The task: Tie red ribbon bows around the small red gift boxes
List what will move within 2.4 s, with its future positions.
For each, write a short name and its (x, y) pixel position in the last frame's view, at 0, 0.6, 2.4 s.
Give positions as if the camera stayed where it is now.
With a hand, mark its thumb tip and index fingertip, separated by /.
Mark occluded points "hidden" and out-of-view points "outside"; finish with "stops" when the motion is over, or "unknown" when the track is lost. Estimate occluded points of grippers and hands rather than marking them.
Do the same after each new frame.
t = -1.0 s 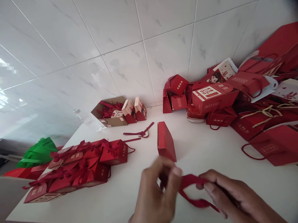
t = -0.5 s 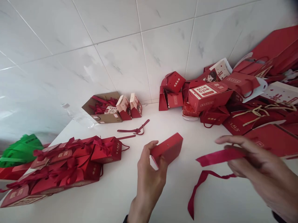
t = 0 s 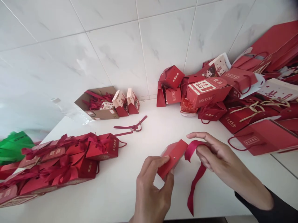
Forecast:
tapered red gift box: (173, 159) (170, 164) (146, 87)
red satin ribbon: (199, 167) (198, 174) hidden
left hand: (168, 169)/(171, 160) (166, 164)/(167, 167) (94, 102)/(88, 101)
right hand: (193, 144)/(187, 139) (197, 156)/(195, 163) unknown

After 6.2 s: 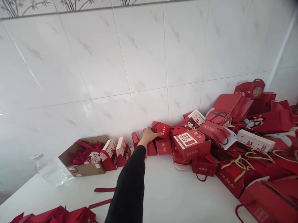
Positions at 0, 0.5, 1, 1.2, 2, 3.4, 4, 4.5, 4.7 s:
red gift box with petal flaps: (162, 130) (162, 180) outside outside outside outside outside outside outside
left hand: (156, 129)/(153, 127) (161, 191)/(150, 157) outside outside outside outside outside outside outside

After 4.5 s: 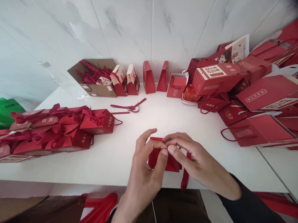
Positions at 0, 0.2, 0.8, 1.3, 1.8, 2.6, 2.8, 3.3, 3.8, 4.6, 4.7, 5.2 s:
red satin ribbon: (186, 173) (186, 170) (183, 182) (183, 182) (150, 148) (155, 151) (158, 150) (179, 158) (176, 158) (163, 143) (168, 146) (162, 130)
red gift box with petal flaps: (164, 155) (165, 155) (167, 159) (166, 158) (165, 156) (168, 157) (168, 157) (168, 157) (168, 157) (173, 157) (172, 157) (174, 160)
left hand: (163, 149)/(167, 151) (162, 159)/(159, 140) (153, 154)/(152, 145) (153, 153)/(152, 145) (146, 142)/(146, 148) (141, 155)/(145, 167) (149, 152)/(151, 144) (154, 152)/(153, 150) (144, 152)/(143, 161) (164, 148)/(167, 150) (168, 150)/(171, 152) (170, 143)/(171, 163)
right hand: (169, 147)/(164, 151) (168, 141)/(166, 149) (158, 147)/(158, 156) (159, 146)/(159, 155) (159, 156)/(158, 141) (187, 157)/(187, 151) (184, 158)/(184, 163) (187, 153)/(188, 168) (182, 158)/(184, 164) (182, 152)/(189, 165) (182, 150)/(186, 162) (184, 136)/(166, 122)

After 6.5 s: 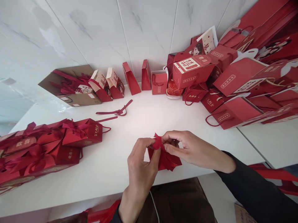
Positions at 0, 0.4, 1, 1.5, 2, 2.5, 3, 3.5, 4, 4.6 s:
red satin ribbon: (159, 144) (161, 142) (163, 149) (164, 149) (164, 149) (166, 146) (165, 146) (165, 144) (163, 142) (166, 146)
left hand: (156, 145)/(158, 146) (155, 148)/(159, 145) (152, 152)/(153, 158) (141, 153)/(147, 162) (140, 155)/(148, 154) (139, 147)/(146, 151) (146, 147)/(154, 149) (160, 146)/(163, 146) (152, 145)/(154, 146) (164, 154)/(167, 141)
right hand: (163, 146)/(163, 151) (167, 136)/(166, 140) (177, 140)/(183, 145) (185, 139)/(195, 145) (185, 134)/(183, 134) (178, 140)/(178, 143) (183, 134)/(180, 133) (175, 138)/(167, 132) (173, 141)/(168, 129) (175, 144)/(167, 145)

